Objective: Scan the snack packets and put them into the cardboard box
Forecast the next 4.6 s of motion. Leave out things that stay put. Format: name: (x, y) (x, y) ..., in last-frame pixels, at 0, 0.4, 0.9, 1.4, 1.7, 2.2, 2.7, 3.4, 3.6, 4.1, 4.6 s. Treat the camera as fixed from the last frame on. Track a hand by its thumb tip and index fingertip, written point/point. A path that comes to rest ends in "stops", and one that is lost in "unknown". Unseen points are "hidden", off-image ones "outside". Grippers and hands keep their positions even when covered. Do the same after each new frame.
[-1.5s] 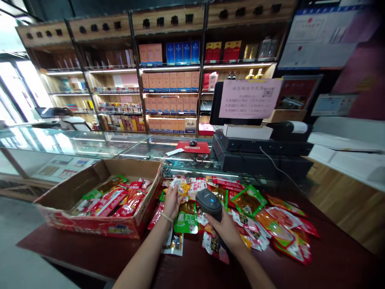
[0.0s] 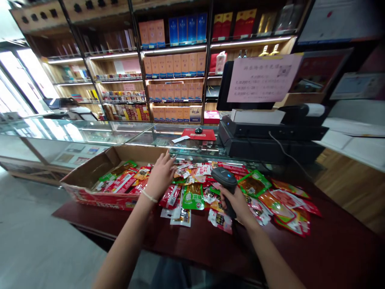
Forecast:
black handheld barcode scanner: (224, 180) (234, 176) (232, 176) (224, 179) (216, 185) (218, 182) (219, 182) (224, 180) (221, 181) stops
small pink and white snack packet: hidden (204, 167) (202, 170) (190, 167) (192, 167) (192, 167) (150, 160) (145, 171) stops
left hand: (178, 169)/(177, 160) (203, 170)/(205, 164) (203, 176)/(207, 170) (188, 163)/(190, 163) (182, 164)/(191, 160) (196, 165)/(194, 162) (148, 165)/(149, 155) (190, 176)/(191, 167) (188, 179)/(189, 171) (189, 179)/(190, 175) (187, 172)/(188, 168)
right hand: (219, 186)/(222, 192) (228, 182)/(229, 188) (226, 183)/(229, 192) (219, 186)/(223, 192) (212, 194)/(215, 192) (214, 191)/(218, 192) (214, 190)/(219, 193) (218, 186)/(222, 191) (216, 188)/(220, 191) (214, 190)/(219, 194) (215, 189)/(219, 190)

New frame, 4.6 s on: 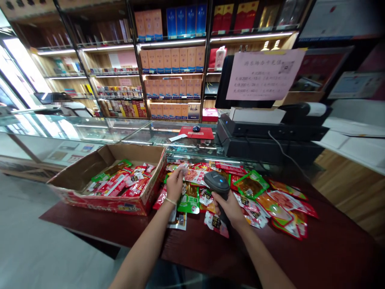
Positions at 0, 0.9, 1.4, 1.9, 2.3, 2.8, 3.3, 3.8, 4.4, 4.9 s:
black handheld barcode scanner: (217, 184) (211, 189) (216, 185) (217, 184) (227, 180) (229, 179) (228, 180) (218, 184) (222, 180) (221, 182)
small pink and white snack packet: (182, 169) (183, 171) (166, 157) (150, 165) (139, 172) hidden hidden hidden hidden hidden
large white and red snack packet: (196, 177) (196, 177) (196, 177) (196, 177) (196, 177) (206, 181) (181, 168) (185, 168) (181, 157) (142, 185)
left hand: (183, 173)/(185, 168) (185, 172)/(182, 166) (165, 158)/(166, 151) (151, 165)/(154, 155) (200, 180)/(201, 168) (204, 188)/(207, 176) (175, 165)/(180, 163) (182, 166)/(184, 163) (180, 160)/(177, 154) (138, 167)/(140, 157)
right hand: (212, 192)/(216, 193) (206, 198)/(209, 195) (211, 193)/(215, 197) (212, 191)/(215, 196) (221, 186)/(224, 197) (222, 185)/(224, 196) (221, 186)/(223, 195) (213, 192)/(218, 196) (218, 188)/(222, 195) (215, 189)/(219, 196)

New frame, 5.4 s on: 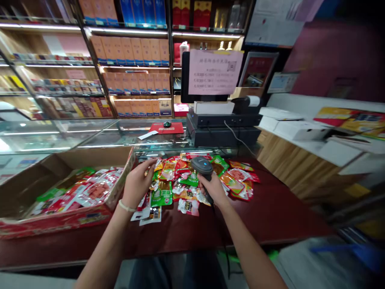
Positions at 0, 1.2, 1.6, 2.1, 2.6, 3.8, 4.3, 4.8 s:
black handheld barcode scanner: (202, 167) (220, 163) (192, 164) (188, 171) (194, 168) (189, 170) (193, 168) (192, 167)
green-edged clear snack packet: (218, 165) (184, 155) (160, 157) (155, 162) (159, 158) (102, 186) stops
left hand: (154, 167)/(157, 161) (179, 160)/(179, 160) (165, 164)/(160, 159) (163, 165)/(161, 165) (162, 160)/(160, 164) (164, 183)/(163, 178) (170, 173)/(166, 167) (164, 167)/(161, 164)
right hand: (197, 174)/(200, 179) (214, 171)/(217, 179) (186, 171)/(191, 179) (184, 179)/(189, 180) (189, 174)/(193, 180) (184, 178)/(188, 183) (188, 175)/(193, 183) (188, 175)/(192, 179)

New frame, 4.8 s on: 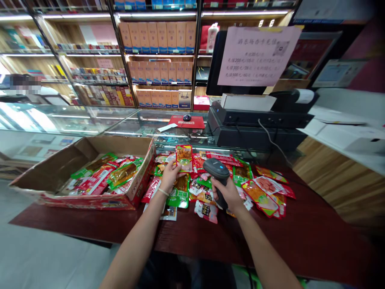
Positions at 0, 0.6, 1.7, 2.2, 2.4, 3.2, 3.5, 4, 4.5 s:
small orange and red snack packet: (184, 158) (189, 160) (114, 169) (114, 169) (114, 169) (114, 169) (114, 169) (114, 169) hidden
green snack packet with window: (179, 192) (179, 192) (179, 192) (181, 185) (180, 184) (187, 171) (189, 175) (189, 173) (122, 134)
left hand: (184, 165)/(180, 161) (187, 166)/(184, 162) (144, 175)/(149, 167) (196, 187)/(188, 176) (189, 186)/(187, 175) (186, 166)/(183, 153) (189, 170)/(184, 156) (187, 168)/(184, 156) (120, 155)/(126, 141)

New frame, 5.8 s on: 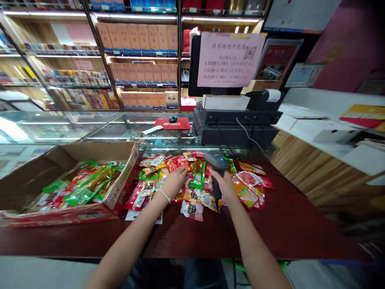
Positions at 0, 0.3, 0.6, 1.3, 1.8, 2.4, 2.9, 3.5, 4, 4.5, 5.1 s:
black handheld barcode scanner: (217, 164) (210, 164) (210, 165) (193, 175) (193, 173) (190, 176) (188, 176) (203, 167) (201, 168) (203, 168) (199, 171)
long red snack packet: (178, 165) (177, 166) (177, 166) (172, 156) (172, 157) (104, 154) (98, 167) stops
left hand: (188, 177)/(190, 173) (180, 182)/(189, 173) (178, 178)/(186, 172) (160, 163)/(160, 163) (164, 162)/(163, 161) (87, 164)/(89, 151) (128, 171)/(134, 162) (181, 185)/(182, 169) (172, 179)/(178, 165) (168, 168)/(168, 163) (169, 166)/(169, 167)
right hand: (209, 170)/(211, 179) (205, 171)/(207, 182) (204, 172)/(206, 181) (189, 183)/(194, 184) (189, 184)/(195, 188) (184, 187)/(190, 192) (183, 185)/(188, 190) (198, 175)/(200, 181) (196, 176)/(199, 186) (197, 176)/(200, 185) (193, 178)/(198, 184)

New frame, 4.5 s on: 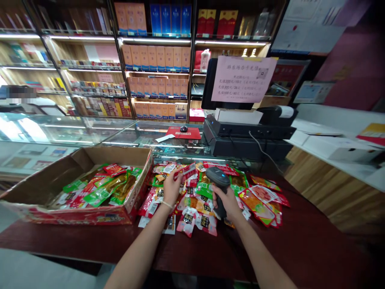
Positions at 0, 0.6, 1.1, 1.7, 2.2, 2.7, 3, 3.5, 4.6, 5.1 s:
black handheld barcode scanner: (218, 178) (215, 181) (211, 174) (190, 194) (222, 229) (214, 230) (201, 234) (202, 229) (246, 229) (245, 227)
long red snack packet: (186, 172) (188, 171) (160, 157) (76, 188) stops
pink snack packet with black label: (188, 220) (188, 220) (188, 220) (188, 220) (187, 219) (175, 201) (171, 202) (173, 202) hidden hidden
left hand: (182, 176)/(182, 171) (184, 174)/(183, 175) (148, 168)/(152, 157) (116, 201)/(124, 190) (193, 237)/(188, 221) (172, 214)/(172, 207) (171, 218)/(171, 206) (172, 220)/(172, 206) (201, 227)/(205, 214) (214, 232)/(209, 222)
right hand: (212, 186)/(214, 196) (209, 188)/(213, 195) (204, 185)/(204, 191) (183, 206)/(190, 209) (216, 240)/(222, 243) (209, 246)/(212, 239) (200, 255)/(201, 225) (200, 252)/(200, 228) (239, 244)/(246, 244) (240, 242)/(244, 244)

